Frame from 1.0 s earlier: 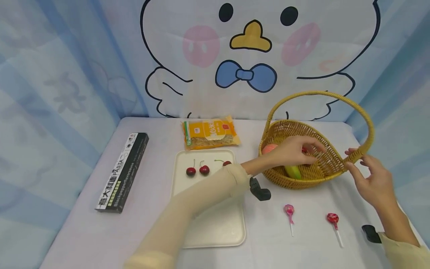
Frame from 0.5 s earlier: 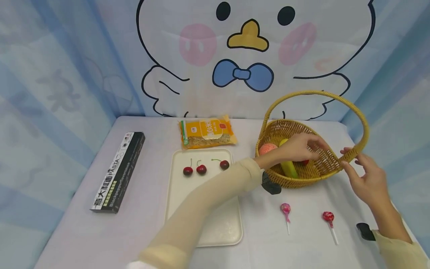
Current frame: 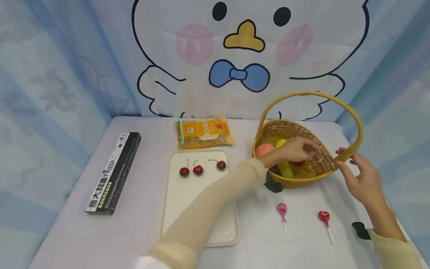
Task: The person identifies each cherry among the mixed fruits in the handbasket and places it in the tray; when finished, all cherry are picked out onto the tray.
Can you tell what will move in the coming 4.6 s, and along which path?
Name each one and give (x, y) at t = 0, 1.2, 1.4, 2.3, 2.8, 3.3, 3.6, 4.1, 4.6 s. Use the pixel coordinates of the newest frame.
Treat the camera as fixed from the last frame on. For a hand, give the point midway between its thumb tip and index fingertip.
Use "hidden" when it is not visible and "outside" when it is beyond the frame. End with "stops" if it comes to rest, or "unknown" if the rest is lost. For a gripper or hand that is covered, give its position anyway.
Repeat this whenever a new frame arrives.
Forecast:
red cherry: (301, 162) (307, 157) (308, 157) (305, 154) (296, 154) (288, 156) (274, 160) (238, 165) (206, 175)
left hand: (315, 156) (310, 161) (311, 161) (309, 157) (301, 155) (294, 159) (280, 162) (245, 166) (213, 176)

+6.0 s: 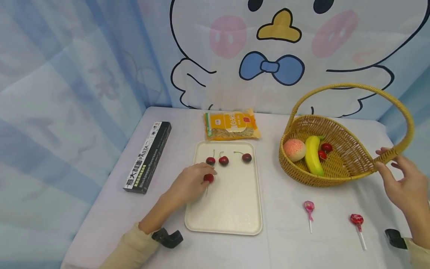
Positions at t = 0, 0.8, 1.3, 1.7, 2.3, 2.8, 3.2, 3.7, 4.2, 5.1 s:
red cherry: (327, 148) (327, 148) (327, 148) (327, 148) (327, 148) (327, 148) (327, 148) (327, 148) (332, 147) (341, 145)
left hand: (214, 178) (227, 160) (248, 153) (271, 148) (302, 146) (333, 148) (345, 149) (357, 140) (357, 146) (345, 148)

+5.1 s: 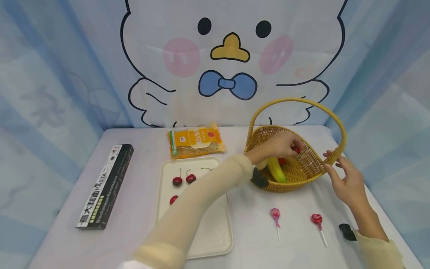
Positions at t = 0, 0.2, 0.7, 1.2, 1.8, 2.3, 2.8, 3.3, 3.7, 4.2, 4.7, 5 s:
red cherry: (296, 149) (293, 150) (289, 151) (282, 153) (267, 161) (235, 159) (212, 165) (194, 177) (193, 189) (193, 197) stops
left hand: (299, 152) (297, 152) (292, 153) (286, 156) (269, 163) (238, 161) (216, 168) (199, 179) (198, 191) (199, 198) (201, 195) (203, 194)

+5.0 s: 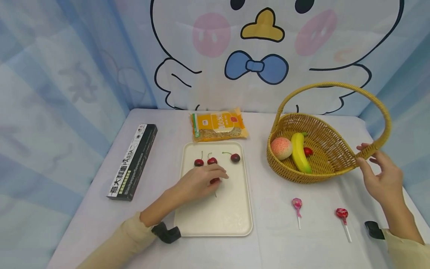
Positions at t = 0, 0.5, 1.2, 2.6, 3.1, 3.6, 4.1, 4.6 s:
red cherry: (308, 152) (308, 152) (308, 152) (308, 152) (308, 152) (308, 152) (314, 152) (320, 152)
left hand: (225, 180) (240, 172) (274, 161) (325, 153) (339, 143) (349, 148) (343, 154) (323, 157)

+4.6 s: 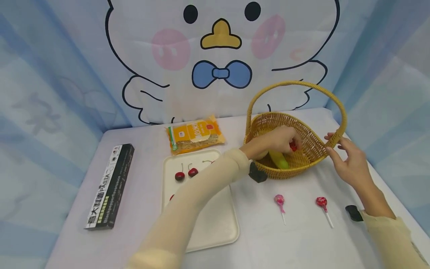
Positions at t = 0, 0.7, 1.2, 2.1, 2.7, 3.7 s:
red cherry: (293, 146) (287, 148) (280, 148) (242, 152) (223, 164) hidden
left hand: (296, 151) (291, 151) (284, 153) (246, 154) (228, 166) unknown

